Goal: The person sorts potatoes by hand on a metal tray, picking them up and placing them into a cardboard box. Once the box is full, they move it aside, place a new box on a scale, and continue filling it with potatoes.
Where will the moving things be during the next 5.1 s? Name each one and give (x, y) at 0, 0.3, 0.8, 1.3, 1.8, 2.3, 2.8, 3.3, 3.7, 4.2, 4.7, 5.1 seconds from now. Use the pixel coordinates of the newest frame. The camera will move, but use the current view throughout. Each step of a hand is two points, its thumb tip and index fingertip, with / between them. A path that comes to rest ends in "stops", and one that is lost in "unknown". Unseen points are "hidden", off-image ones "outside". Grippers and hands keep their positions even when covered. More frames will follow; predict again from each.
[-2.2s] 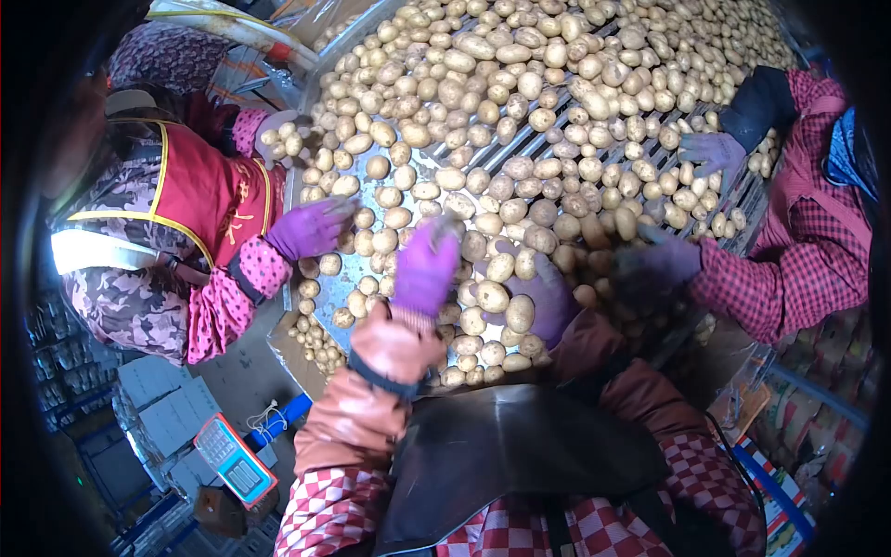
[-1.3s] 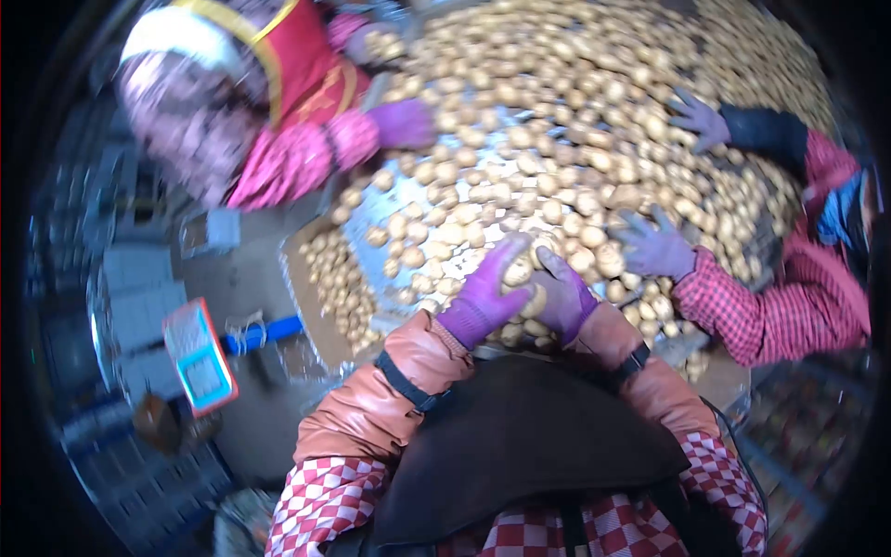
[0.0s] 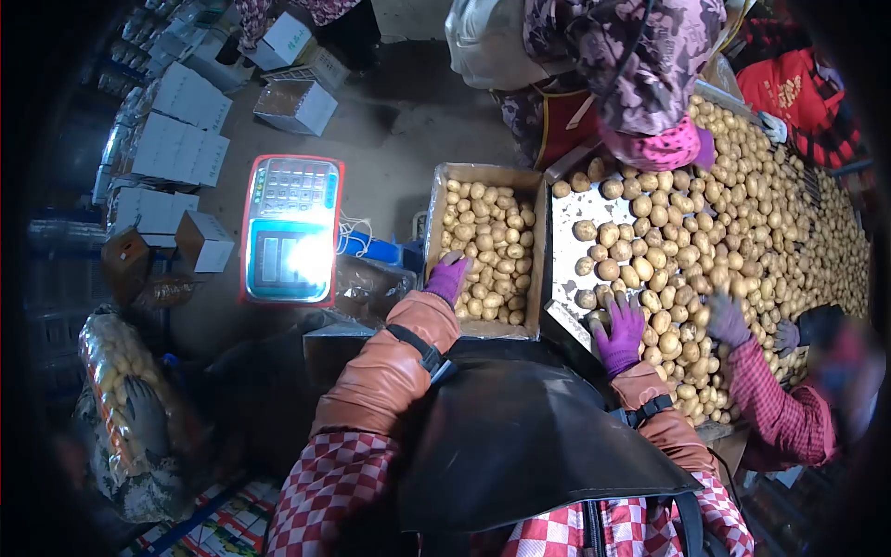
left hand: (470, 257)/(464, 255) (463, 220)/(447, 212) (506, 305)/(512, 279) (491, 283)/(485, 261) (471, 313)/(471, 295) (427, 276)/(414, 264) (493, 284)/(488, 277) (493, 287)/(490, 274) (475, 280)/(476, 273) (494, 300)/(486, 282) (521, 271)/(522, 243) (487, 304)/(494, 277)

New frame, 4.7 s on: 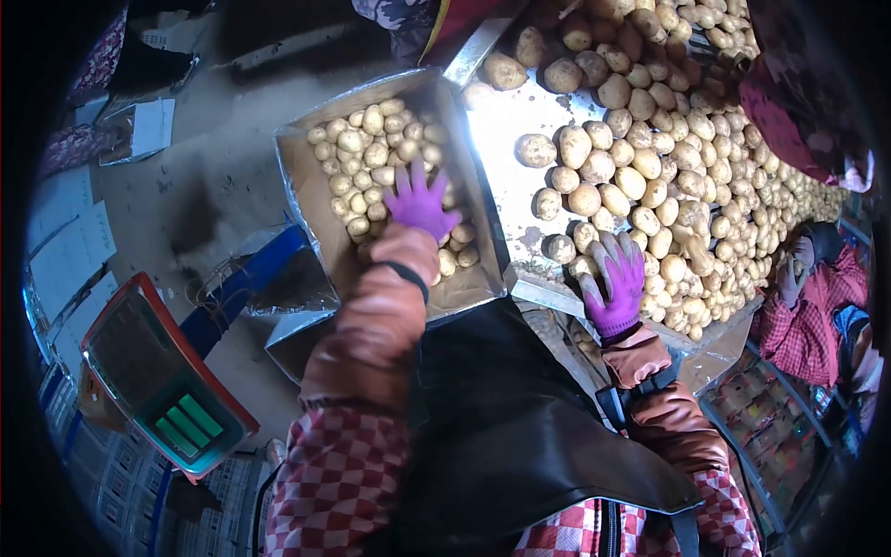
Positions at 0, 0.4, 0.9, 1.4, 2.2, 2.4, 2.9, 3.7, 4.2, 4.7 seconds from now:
left hand: (453, 211)/(441, 173) (425, 267)/(421, 232) (343, 167)/(330, 146) (391, 259)/(382, 243) (410, 334)/(395, 319) (405, 349)/(389, 336) (419, 353)/(407, 337) (420, 352)/(411, 335) (246, 466)/(189, 459) (427, 341)/(413, 325)

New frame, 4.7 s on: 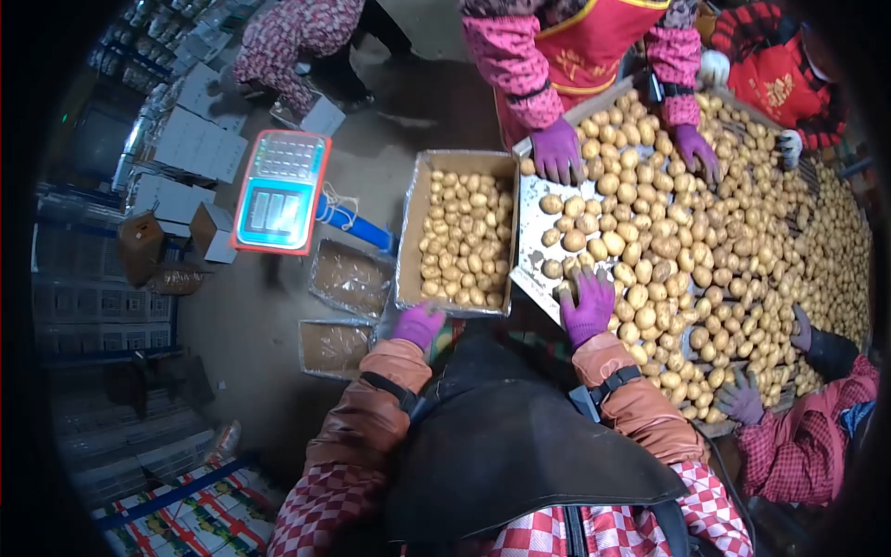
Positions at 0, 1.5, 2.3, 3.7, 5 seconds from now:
left hand: (440, 314)/(437, 303) (474, 281)/(476, 258) (492, 273)/(501, 263) (480, 216)/(482, 210) (441, 215)/(438, 200)

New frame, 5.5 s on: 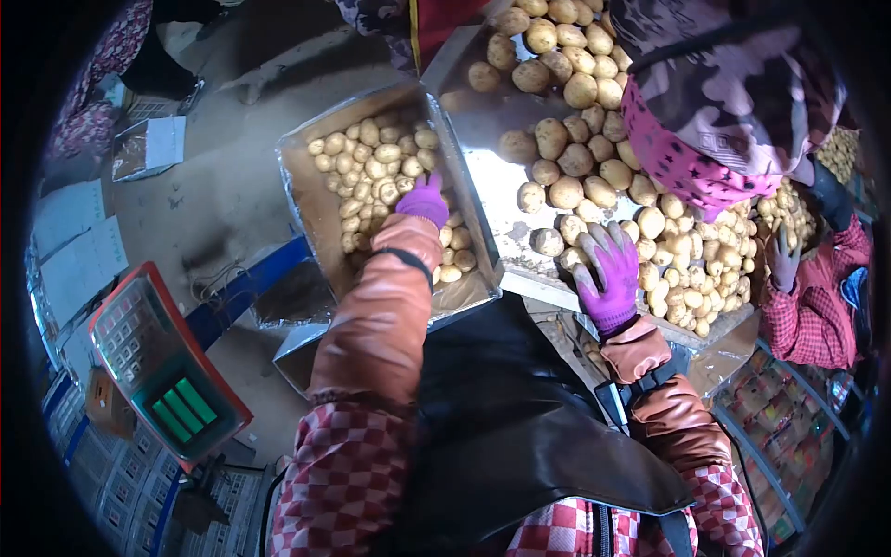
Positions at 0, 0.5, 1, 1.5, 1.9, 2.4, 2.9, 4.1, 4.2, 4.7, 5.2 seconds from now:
yellow potato: hidden hidden hidden (376, 281) (489, 314) hidden hidden hidden hidden hidden hidden
yellow potato: hidden hidden hidden hidden hidden hidden (483, 306) (615, 408) hidden hidden hidden
left hand: (440, 198)/(436, 169) (415, 230)/(402, 203) (358, 192)/(352, 185) (395, 286)/(392, 280) (487, 327)/(477, 288) (571, 312)/(610, 297) (546, 284)/(571, 260) (566, 340)/(593, 308) (536, 397)/(558, 371) (384, 363)/(375, 344) (423, 278)/(419, 263)
right hand: (580, 268)/(585, 237) (580, 267)/(586, 237) (582, 265)/(588, 236) (593, 264)/(600, 241) (600, 389)/(612, 379) (513, 393)/(519, 381) (465, 303)/(474, 294) (626, 417)/(622, 383) (664, 354)/(682, 329) (644, 269)/(669, 254) (651, 281)/(664, 267)

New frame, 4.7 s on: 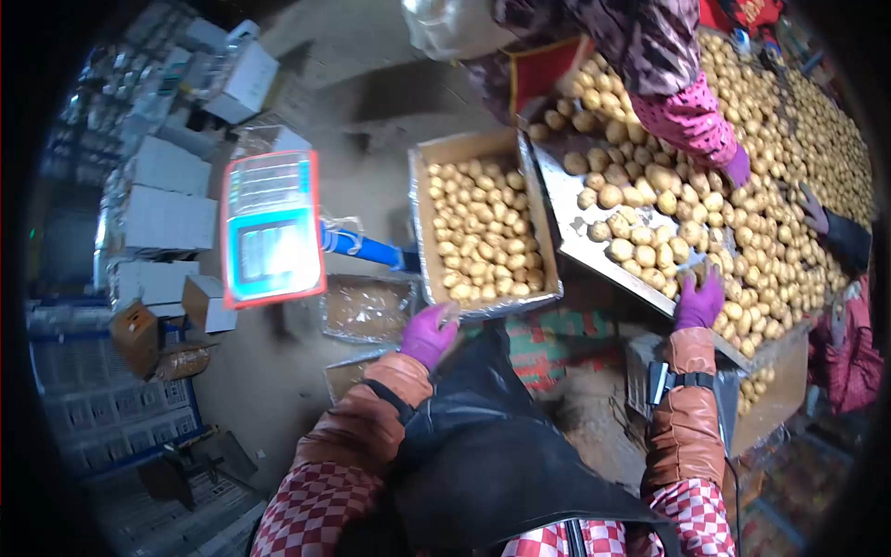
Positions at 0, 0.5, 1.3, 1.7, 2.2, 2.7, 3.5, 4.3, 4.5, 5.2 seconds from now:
yellow potato: hidden hidden (528, 254) (541, 202) hidden hidden hidden hidden hidden hidden
yellow potato: hidden hidden hidden hidden (478, 179) (529, 187) hidden hidden hidden hidden
yellow potato: hidden hidden hidden hidden hidden hidden (483, 203) (493, 203) (499, 208) (538, 187)
left hand: (453, 322)/(450, 305) (499, 280)/(498, 270) (536, 272)/(530, 265) (525, 209)/(527, 190) (477, 208)/(480, 190) (481, 215)/(481, 184) (487, 213)/(478, 189) (496, 206)/(495, 201) (504, 214)/(503, 207) (546, 198)/(525, 167)

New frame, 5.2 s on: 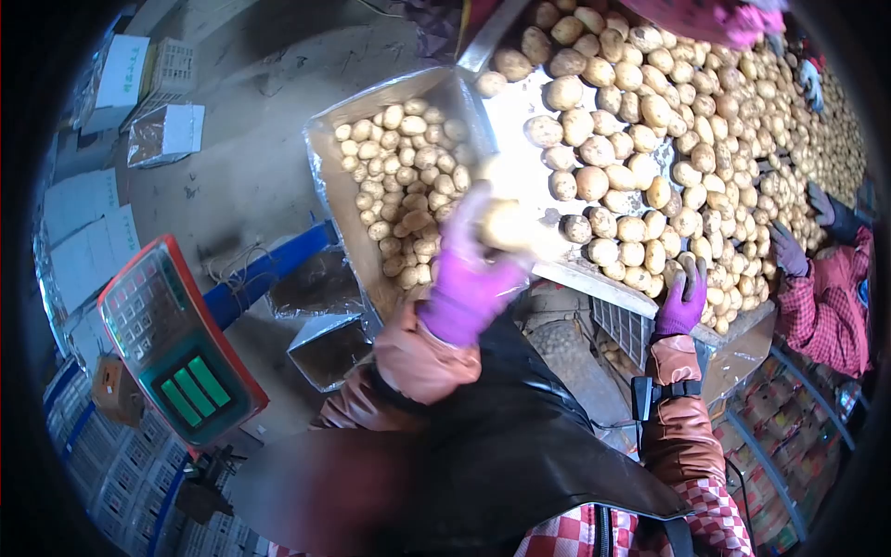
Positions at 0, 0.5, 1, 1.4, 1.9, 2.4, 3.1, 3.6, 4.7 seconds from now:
clear plastic box liner: (411, 188) (411, 188) (411, 188) (411, 188) (411, 193) (416, 212) (416, 202) (407, 209) (414, 210)
left hand: (520, 248)/(483, 185) (434, 205)/(438, 191) (325, 265)/(306, 257) (366, 300)/(358, 292) (391, 303)/(378, 297) (489, 294)/(427, 264) (387, 266)/(376, 246) (453, 268)/(445, 267) (432, 376)/(424, 372)

